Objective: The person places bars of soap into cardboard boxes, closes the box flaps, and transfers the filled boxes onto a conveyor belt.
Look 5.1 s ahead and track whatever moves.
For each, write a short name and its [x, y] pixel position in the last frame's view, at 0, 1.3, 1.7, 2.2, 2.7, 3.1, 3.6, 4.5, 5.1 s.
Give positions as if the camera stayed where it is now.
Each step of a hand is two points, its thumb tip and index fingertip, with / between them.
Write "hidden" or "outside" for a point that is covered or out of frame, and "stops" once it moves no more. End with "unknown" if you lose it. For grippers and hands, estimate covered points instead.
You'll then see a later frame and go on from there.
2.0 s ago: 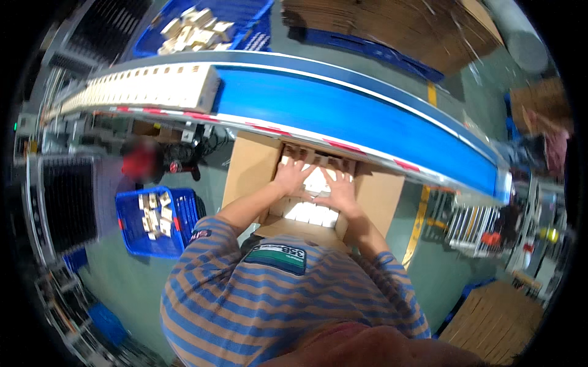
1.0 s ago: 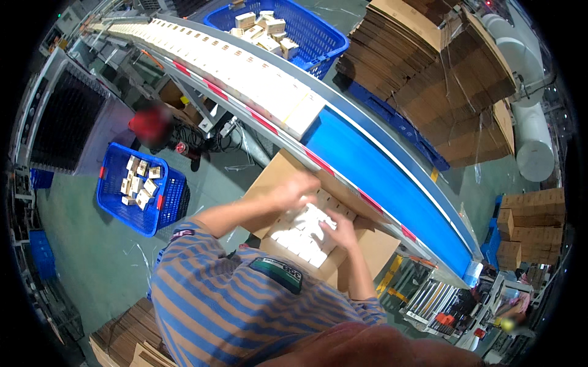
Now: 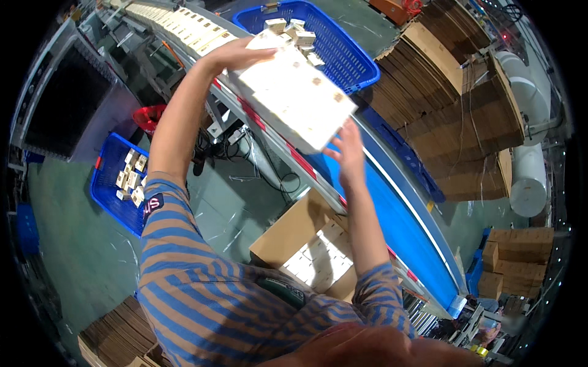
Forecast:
brown cardboard box: [314, 250] [314, 250] [314, 250] [314, 250] [314, 250] [314, 250] [314, 250] [304, 261] [308, 254]
stack of white soap packs: [294, 90] [325, 272] [319, 273] [318, 275] [318, 275] [318, 275] [318, 275] [318, 275] hidden
row of white soap packs: hidden [287, 110] [287, 110] [279, 101] [374, 190] [372, 272] [350, 258] [315, 273] hidden
left hand: [277, 57]/[265, 54] [314, 238]/[311, 228] [327, 259]/[337, 240] [259, 72]/[236, 66] [365, 170]/[358, 154] [349, 269]/[349, 225] [349, 251]/[346, 234] [285, 299]/[289, 293] [303, 258]/[307, 234]
right hand: [345, 129]/[345, 121] [356, 273]/[359, 270] [334, 266]/[342, 252] [371, 221]/[376, 214] [387, 200]/[397, 197] [372, 288]/[399, 273] [360, 263]/[369, 256] [329, 282]/[342, 273] [336, 267]/[359, 259]

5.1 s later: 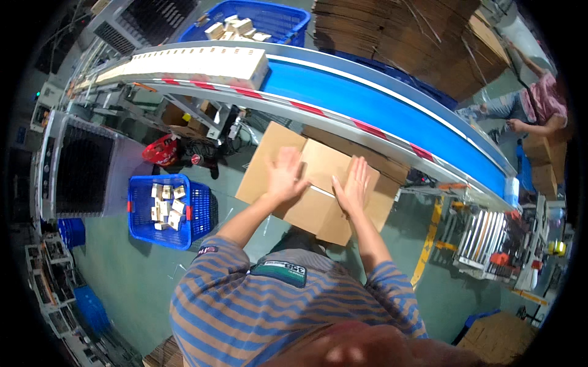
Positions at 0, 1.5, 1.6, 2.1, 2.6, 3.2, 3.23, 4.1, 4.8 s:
brown cardboard box: [317, 185] [374, 211] [395, 224] [461, 266] [486, 229] [504, 226] [504, 227] [508, 229] hidden
left hand: [305, 183]/[295, 158] [353, 161]/[348, 170] [387, 174]/[377, 181] [462, 228]/[456, 234] [486, 215]/[476, 215] [506, 221]/[501, 209] [506, 222]/[501, 210] [505, 232]/[503, 222] [417, 286]/[404, 286]
right hand: [338, 177]/[358, 161] [414, 244]/[403, 243] [427, 260]/[415, 259] [481, 288]/[470, 292] [504, 227]/[503, 232] [511, 222]/[515, 220] [510, 223]/[515, 220] [508, 229]/[514, 226] [445, 265]/[442, 258]

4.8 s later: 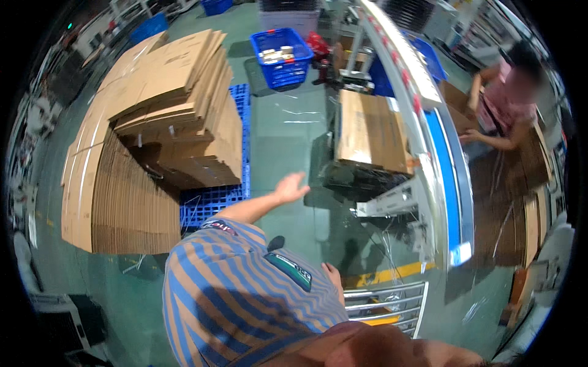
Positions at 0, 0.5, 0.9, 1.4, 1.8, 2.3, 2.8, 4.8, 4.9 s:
brown cardboard box: [165, 75] [160, 63] [165, 55] [207, 2] [313, 1] [364, 44] [375, 43] [364, 71] [364, 75]
left hand: [305, 191]/[301, 176] [187, 86]/[173, 88] [177, 93]/[173, 87] [216, 3]/[214, 1] [324, 4]/[320, 5] [362, 42]/[362, 37] [377, 48]/[378, 50] [331, 63]/[333, 65] [329, 65]/[331, 67]
right hand: [322, 266]/[325, 267] [333, 228]/[335, 234] [321, 173]/[322, 179] [330, 97]/[329, 101] [322, 34]/[332, 35] [399, 90]/[409, 105] [402, 74]/[422, 95] [351, 135]/[346, 131] [349, 135]/[343, 132]

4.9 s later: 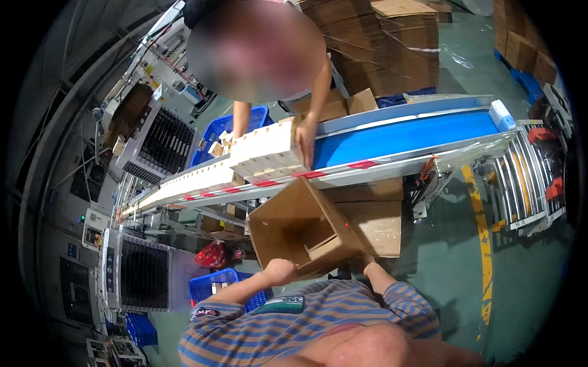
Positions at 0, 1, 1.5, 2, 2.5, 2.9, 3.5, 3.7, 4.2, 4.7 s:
brown cardboard box: [303, 229] [324, 224] [326, 226] [327, 222] [325, 221] [326, 221] [324, 219] [324, 221] [325, 220] [320, 221]
left hand: [291, 277]/[289, 273] [295, 240]/[278, 230] [293, 239]/[297, 236] [296, 237]/[295, 232] stops
right hand: [365, 241]/[356, 246] [370, 217]/[384, 205] [349, 221]/[356, 204] [356, 217]/[360, 204] [355, 216]/[358, 201] [355, 216]/[359, 202] [354, 216]/[358, 202] [355, 215]/[359, 202] [355, 216]/[360, 203] [324, 167]/[324, 161]

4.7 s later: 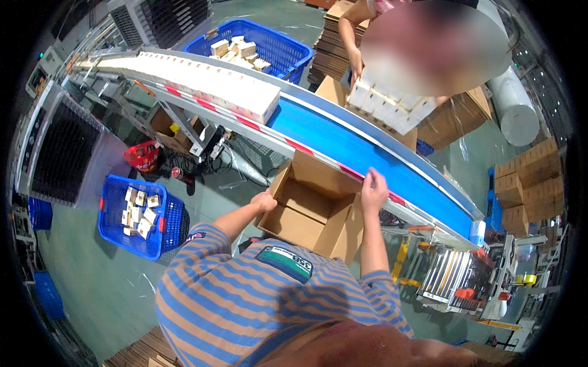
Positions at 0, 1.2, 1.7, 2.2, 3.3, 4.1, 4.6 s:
brown cardboard box: [311, 206] [297, 212] stops
stack of white soap packs: [246, 95] [283, 110] [302, 98] [247, 83] [305, 220] [297, 222] [297, 222]
row of white soap packs: hidden hidden hidden hidden [230, 84] [242, 93] [253, 104]
left hand: [272, 202]/[268, 193] [264, 101]/[258, 90] [288, 103]/[285, 93] [215, 61]/[218, 76] [290, 193]/[286, 189] [268, 109]/[257, 92] [241, 88]/[231, 88]
right hand: [368, 175]/[370, 169] [358, 154]/[363, 158] [341, 115]/[343, 113] [282, 101]/[288, 100] [324, 202]/[325, 205] [306, 213]/[313, 200] [331, 156]/[344, 149]

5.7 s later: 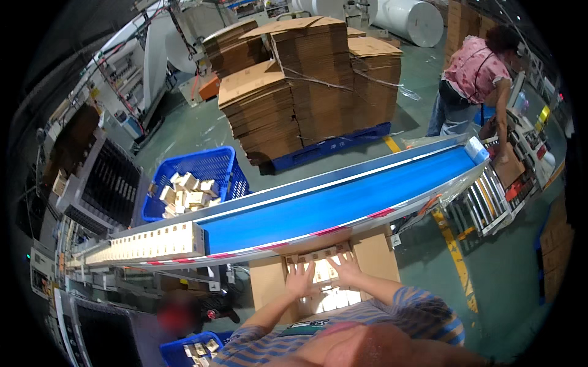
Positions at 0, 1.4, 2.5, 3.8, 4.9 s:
stack of white soap packs: [175, 240] [207, 233] [165, 241] [323, 288] [312, 284]
row of white soap packs: hidden hidden hidden [165, 247] [231, 231]
left hand: [320, 293]/[310, 263] [190, 239]/[174, 240] [145, 236]/[147, 237] [302, 274]/[294, 268] [208, 228]/[202, 226]
right hand: [329, 285]/[327, 259] [260, 232]/[261, 219] [185, 236]/[194, 229] [336, 255]/[338, 247] [279, 227]/[288, 208]

